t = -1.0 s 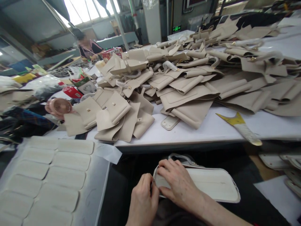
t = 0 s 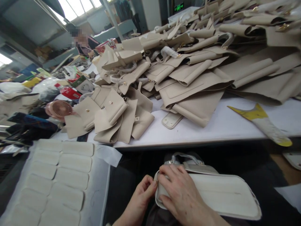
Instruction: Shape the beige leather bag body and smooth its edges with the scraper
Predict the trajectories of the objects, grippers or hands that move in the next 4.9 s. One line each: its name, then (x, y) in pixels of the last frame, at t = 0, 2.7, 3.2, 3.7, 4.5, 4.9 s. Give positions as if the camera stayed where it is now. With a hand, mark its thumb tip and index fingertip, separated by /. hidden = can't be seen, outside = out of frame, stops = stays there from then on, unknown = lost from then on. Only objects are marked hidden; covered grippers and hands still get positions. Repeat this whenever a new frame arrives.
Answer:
beige leather bag body: (207, 193) (209, 180) (204, 186) (199, 186) (192, 185) (189, 186)
left hand: (157, 181)/(153, 189) (251, 206)/(257, 196) (244, 204)/(259, 201) (243, 204)/(258, 200) (241, 207)/(258, 200) (242, 206)/(253, 202)

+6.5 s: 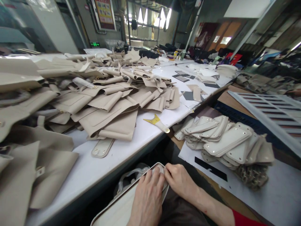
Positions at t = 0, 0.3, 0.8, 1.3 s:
beige leather bag body: (130, 201) (134, 196) (144, 195) (144, 189)
left hand: (156, 188)/(164, 174) (153, 185)/(163, 175) (161, 166)/(163, 169) (159, 163)/(165, 166)
right hand: (165, 169)/(166, 177) (168, 176)/(165, 179) (168, 167)/(161, 173) (165, 163)/(160, 175)

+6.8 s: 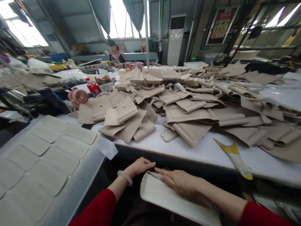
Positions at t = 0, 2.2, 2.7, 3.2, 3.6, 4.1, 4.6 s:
beige leather bag body: (179, 201) (178, 196) (179, 192) (172, 195) (177, 200) (174, 200) (173, 198)
left hand: (159, 166)/(155, 174) (204, 221)/(198, 225) (202, 215)/(196, 222) (201, 218)/(196, 224) (202, 221)/outside (190, 215)/(188, 220) (175, 211)/(173, 217)

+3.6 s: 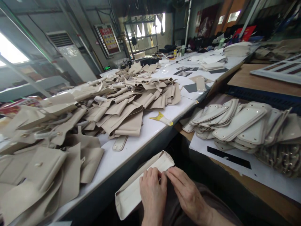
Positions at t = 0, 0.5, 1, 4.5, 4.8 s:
beige leather bag body: (142, 182) (142, 184) (140, 184) (151, 174) (152, 167)
left hand: (162, 173)/(162, 180) (154, 179)/(156, 184) (145, 191)/(147, 195) (160, 175)/(157, 144) (172, 139)/(178, 154)
right hand: (176, 184)/(167, 175) (168, 187)/(159, 177) (159, 199)/(149, 188) unknown

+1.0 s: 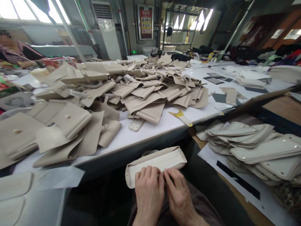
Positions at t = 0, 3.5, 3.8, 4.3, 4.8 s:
beige leather bag body: (155, 166) (166, 161) (168, 156) (174, 150) (168, 149)
left hand: (159, 173)/(160, 177) (176, 165)/(175, 137) (196, 138)/(194, 154) (198, 140)/(188, 161) (194, 138)/(190, 160)

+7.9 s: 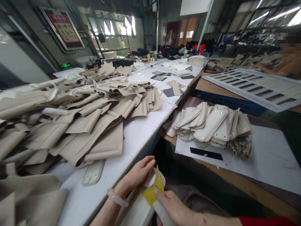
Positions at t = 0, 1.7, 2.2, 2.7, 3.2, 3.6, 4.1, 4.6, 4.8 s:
beige leather bag body: (140, 204) (151, 195) (158, 176) (154, 191) (149, 209) (151, 201) (151, 198) (153, 200) (152, 204)
yellow scraper with taped handle: (155, 193) hidden hidden (164, 161) (169, 173) (158, 162) (159, 163) (162, 165) (163, 169)
left hand: (155, 162)/(156, 159) (152, 170)/(158, 174) (155, 172)/(155, 181) unknown

